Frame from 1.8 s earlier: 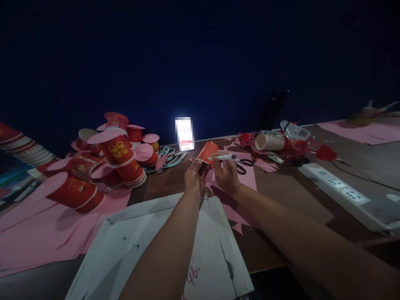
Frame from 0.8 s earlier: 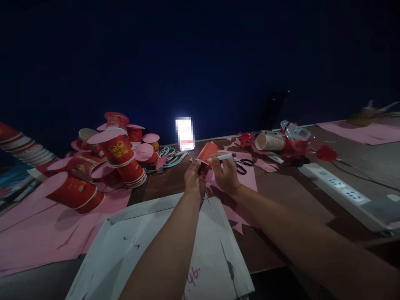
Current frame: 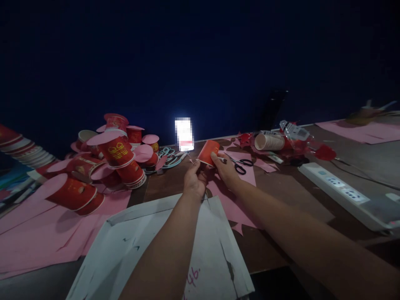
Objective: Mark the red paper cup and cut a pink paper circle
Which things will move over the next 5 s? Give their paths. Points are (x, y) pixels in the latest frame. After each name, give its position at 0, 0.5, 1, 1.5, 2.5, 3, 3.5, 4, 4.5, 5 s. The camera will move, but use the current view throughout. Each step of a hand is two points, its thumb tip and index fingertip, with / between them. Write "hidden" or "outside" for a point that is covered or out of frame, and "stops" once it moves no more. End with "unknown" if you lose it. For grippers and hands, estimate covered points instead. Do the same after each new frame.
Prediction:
right hand: (213, 152)/(213, 155) (221, 152)/(223, 146) (212, 160)/(207, 157) (212, 159)/(209, 158) (212, 160)/(209, 158) (211, 160)/(208, 159) (215, 159)/(210, 156) (212, 160)/(208, 158) stops

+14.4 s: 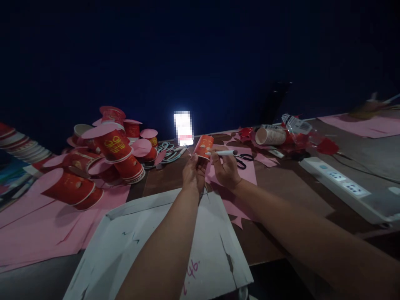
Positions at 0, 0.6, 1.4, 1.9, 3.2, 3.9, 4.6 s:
white marker pen: (224, 152) (222, 153) (224, 154) (220, 155) (224, 153) (220, 155) (217, 157)
left hand: (198, 155)/(197, 155) (199, 154)/(197, 155) (199, 154)/(197, 154) (201, 153)/(199, 155) (208, 157)/(209, 157) (199, 152)/(201, 153) (196, 153)/(197, 154)
right hand: (214, 153)/(210, 153) (212, 155)/(209, 154) (212, 154)/(208, 152) (210, 156)/(206, 153) (212, 154)/(207, 151) (210, 155)/(206, 152) (207, 157)/(203, 153)

